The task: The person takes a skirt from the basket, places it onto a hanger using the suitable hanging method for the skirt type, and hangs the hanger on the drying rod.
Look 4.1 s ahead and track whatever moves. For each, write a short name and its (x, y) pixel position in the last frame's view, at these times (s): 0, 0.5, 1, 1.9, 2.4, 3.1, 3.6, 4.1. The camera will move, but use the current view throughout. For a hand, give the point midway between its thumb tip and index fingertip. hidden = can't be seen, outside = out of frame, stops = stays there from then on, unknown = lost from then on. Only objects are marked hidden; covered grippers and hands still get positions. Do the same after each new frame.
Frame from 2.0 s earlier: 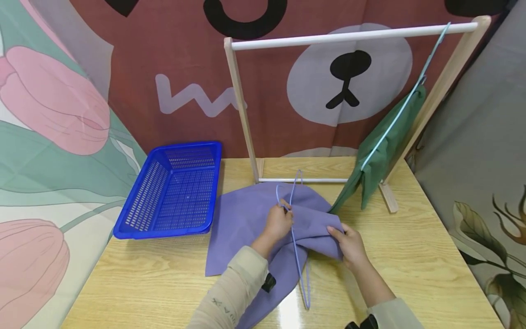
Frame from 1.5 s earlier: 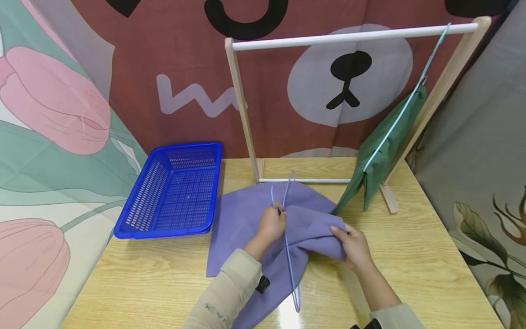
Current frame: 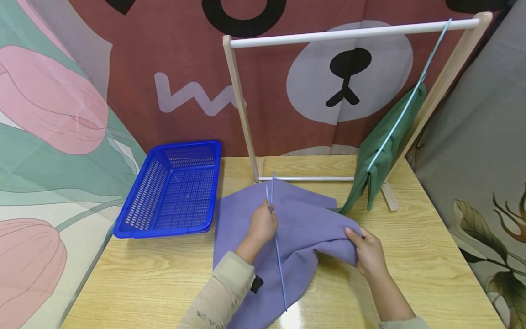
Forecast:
light blue wire hanger: (276, 233) (272, 227) (271, 218) (276, 208) (278, 205) (279, 200) (280, 197) (288, 186)
left hand: (276, 212) (272, 204) (274, 197) (280, 186) (283, 183) (282, 178) (284, 173) (279, 165)
right hand: (348, 225) (351, 237) (354, 249) (345, 249) (318, 245) (288, 250) (285, 253) (298, 245)

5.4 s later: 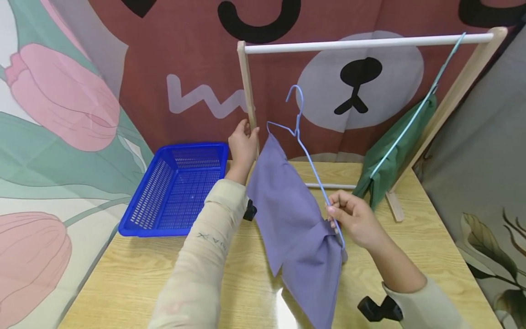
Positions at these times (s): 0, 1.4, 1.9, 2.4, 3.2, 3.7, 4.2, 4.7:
purple skirt: (298, 223) (299, 207) (296, 195) (294, 187) (291, 179) (293, 181) (296, 184) hidden
light blue wire hanger: (301, 143) (305, 121) (300, 106) (296, 97) (293, 90) (293, 97) (294, 103) hidden
right hand: (330, 210) (332, 184) (327, 168) (324, 158) (321, 145) (321, 149) (324, 152) unknown

